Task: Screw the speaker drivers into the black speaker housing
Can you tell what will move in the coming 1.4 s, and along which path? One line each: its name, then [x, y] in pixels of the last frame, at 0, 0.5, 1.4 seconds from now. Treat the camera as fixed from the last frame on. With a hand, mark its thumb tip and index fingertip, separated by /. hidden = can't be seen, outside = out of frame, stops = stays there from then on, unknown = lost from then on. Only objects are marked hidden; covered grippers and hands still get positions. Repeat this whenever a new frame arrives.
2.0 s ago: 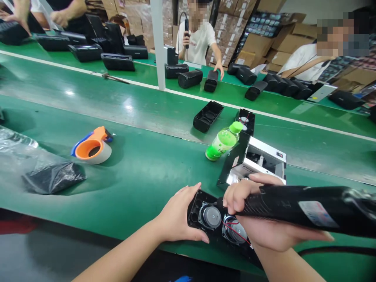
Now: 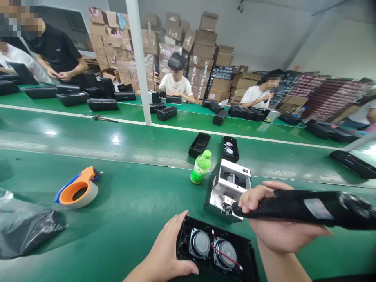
black electric screwdriver: [297, 206] [269, 188] [233, 257]
left hand: [198, 278]/[186, 213] [194, 274]/[185, 213] outside/[190, 212]
right hand: [364, 252]/[265, 187] [290, 200]/[250, 177] [231, 249]/[216, 235]

